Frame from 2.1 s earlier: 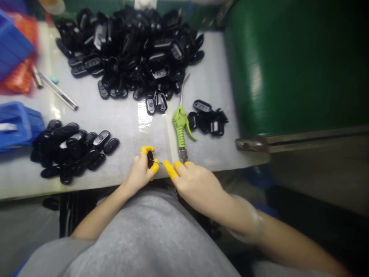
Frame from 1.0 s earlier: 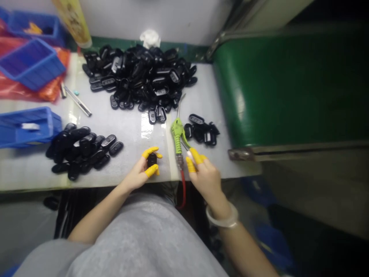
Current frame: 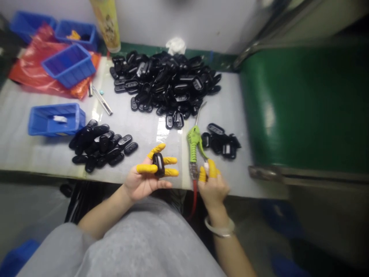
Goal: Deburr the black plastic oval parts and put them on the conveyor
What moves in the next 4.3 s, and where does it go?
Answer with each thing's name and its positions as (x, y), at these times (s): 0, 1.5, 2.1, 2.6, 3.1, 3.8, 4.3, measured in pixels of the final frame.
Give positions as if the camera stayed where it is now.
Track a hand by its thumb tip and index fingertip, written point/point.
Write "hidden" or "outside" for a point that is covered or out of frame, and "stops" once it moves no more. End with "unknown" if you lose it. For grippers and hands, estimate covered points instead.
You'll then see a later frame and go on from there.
white-handled deburring tool: (206, 167) (207, 167) (213, 147) (194, 170) (179, 174) stops
black plastic oval part: (159, 165) (142, 154) (136, 154) (131, 155) stops
black plastic oval part: (216, 146) (216, 146) (221, 145) (170, 166) (165, 163) stops
left hand: (159, 168)/(165, 148) (150, 158)/(147, 144) (139, 153)/(136, 141) (183, 170)/(176, 158) (176, 167)/(168, 156) unknown
right hand: (202, 168)/(208, 160) (203, 168)/(209, 160) (215, 145)/(214, 143) (189, 166)/(182, 165) (187, 184)/(181, 178) (184, 184)/(179, 178) (182, 181)/(179, 183)

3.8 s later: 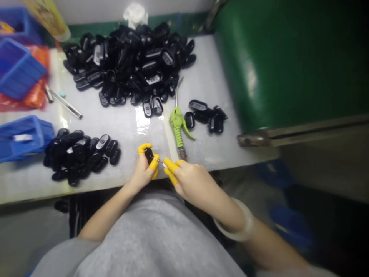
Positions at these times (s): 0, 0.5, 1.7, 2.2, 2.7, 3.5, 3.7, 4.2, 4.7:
white-handled deburring tool: (165, 165) (165, 165) (192, 157) (172, 167) (177, 168) (197, 154) (193, 153) (195, 154) (200, 151)
black plastic oval part: (150, 157) (150, 156) (152, 160) (152, 171) (149, 172) (87, 153) (65, 151) (91, 130) hidden
right hand: (174, 174)/(168, 169) (171, 172)/(169, 174) (183, 155)/(181, 150) (157, 174)/(160, 174) (161, 172)/(166, 180) (180, 154)/(179, 151) (177, 153)/(177, 151) (178, 155)/(179, 151) (185, 149)/(183, 147)

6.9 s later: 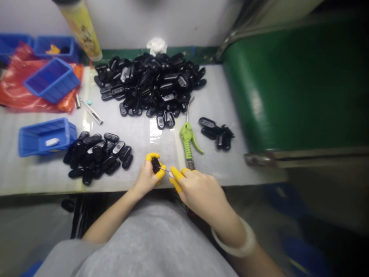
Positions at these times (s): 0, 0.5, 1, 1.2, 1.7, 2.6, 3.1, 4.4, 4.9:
white-handled deburring tool: (171, 174) (171, 175) (170, 174) (169, 173) (193, 164) (220, 159) (211, 169) (200, 170) (197, 170)
black plastic oval part: (156, 165) (157, 165) (157, 165) (156, 164) (155, 163) (153, 178) (152, 179) (142, 170) (142, 167)
black plastic oval part: (220, 142) (220, 142) (220, 142) (220, 142) (220, 142) (209, 151) (199, 159) (188, 161) (186, 161)
left hand: (165, 167)/(158, 159) (163, 166)/(159, 159) (163, 165)/(159, 159) (164, 166)/(159, 159) (165, 164)/(157, 156) (169, 184)/(155, 166) (167, 184)/(156, 168) (154, 175)/(145, 159) (150, 171)/(147, 155)
right hand: (176, 176)/(176, 177) (173, 178)/(174, 178) (170, 178)/(173, 185) (175, 178)/(171, 176) (190, 163)/(190, 156) (207, 156)/(210, 158) (197, 165)/(200, 165) (186, 167)/(189, 165) (186, 166)/(188, 166)

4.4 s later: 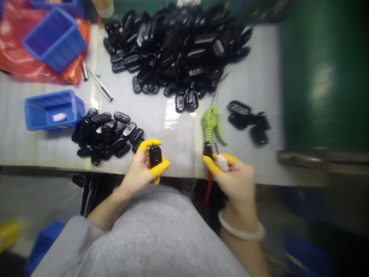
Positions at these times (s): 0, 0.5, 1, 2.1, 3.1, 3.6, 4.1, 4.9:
white-handled deburring tool: (221, 162) (219, 162) (195, 154) (361, 206) (192, 173) (186, 170) stops
black plastic oval part: (156, 157) (155, 153) (166, 152) hidden (173, 157) stops
black plastic oval part: (208, 151) (206, 151) (178, 148) hidden hidden hidden hidden hidden
left hand: (170, 163)/(159, 144) (164, 158)/(161, 141) (172, 159)/(168, 147) (172, 148)/(182, 145) (181, 162)/(178, 150) (177, 159)/(176, 148) stops
right hand: (205, 157)/(208, 156) (205, 156)/(207, 156) (182, 153)/(181, 151) (331, 192)/(336, 178) (199, 179)/(193, 172) (194, 180)/(188, 174) (192, 177)/(185, 170) (189, 178)/(185, 174)

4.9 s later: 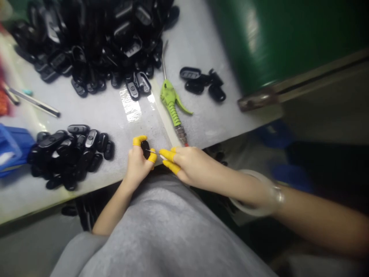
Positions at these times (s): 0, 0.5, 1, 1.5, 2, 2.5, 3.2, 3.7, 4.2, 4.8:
white-handled deburring tool: (162, 156) (175, 154) (182, 136) (213, 94) (176, 139) (163, 151) (164, 153) (160, 152) (161, 152) (165, 154)
black plastic oval part: (145, 149) (144, 149) (104, 146) hidden hidden hidden hidden hidden hidden hidden
black plastic oval part: (217, 93) (217, 93) (217, 93) (224, 94) (156, 146) (152, 147) (147, 147) (145, 146) stops
left hand: (152, 152)/(147, 140) (153, 150)/(146, 139) (112, 146)/(100, 135) (102, 146)/(87, 135) (169, 155)/(156, 131) unknown
right hand: (168, 164)/(164, 161) (176, 157)/(168, 146) (183, 140)/(176, 131) (210, 98)/(209, 99) (162, 146)/(161, 143) (173, 154)/(168, 151) (171, 155)/(172, 158) (170, 156)/(168, 157) (167, 157)/(168, 159) (167, 157)/(167, 153)

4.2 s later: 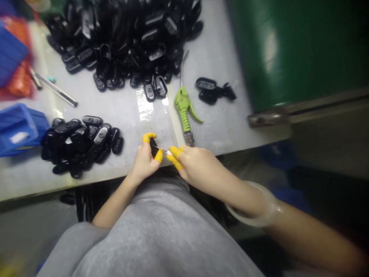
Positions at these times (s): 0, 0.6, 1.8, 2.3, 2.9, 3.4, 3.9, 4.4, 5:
white-handled deburring tool: (169, 153) (174, 155) (213, 121) (203, 121) (212, 98) (217, 102) (188, 150) (168, 153) (180, 150)
black plastic oval part: (154, 147) (152, 146) (133, 139) hidden hidden hidden hidden hidden hidden
black plastic oval part: (208, 97) (208, 97) (208, 97) (208, 97) (208, 97) (208, 98) (153, 145) (153, 145) (155, 142)
left hand: (161, 150)/(157, 139) (161, 149)/(153, 137) (137, 144)/(130, 134) (89, 134)/(86, 135) (102, 139)/(95, 127) (155, 148)/(165, 139) (163, 145)/(156, 134) (165, 150)/(155, 136) (161, 151)/(152, 129)
right hand: (175, 159)/(174, 161) (176, 158)/(175, 155) (215, 127)/(215, 120) (209, 126)/(208, 120) (203, 102)/(210, 92) (205, 108)/(208, 104) (176, 146)/(170, 148) (177, 158)/(175, 160) (183, 154)/(177, 147)

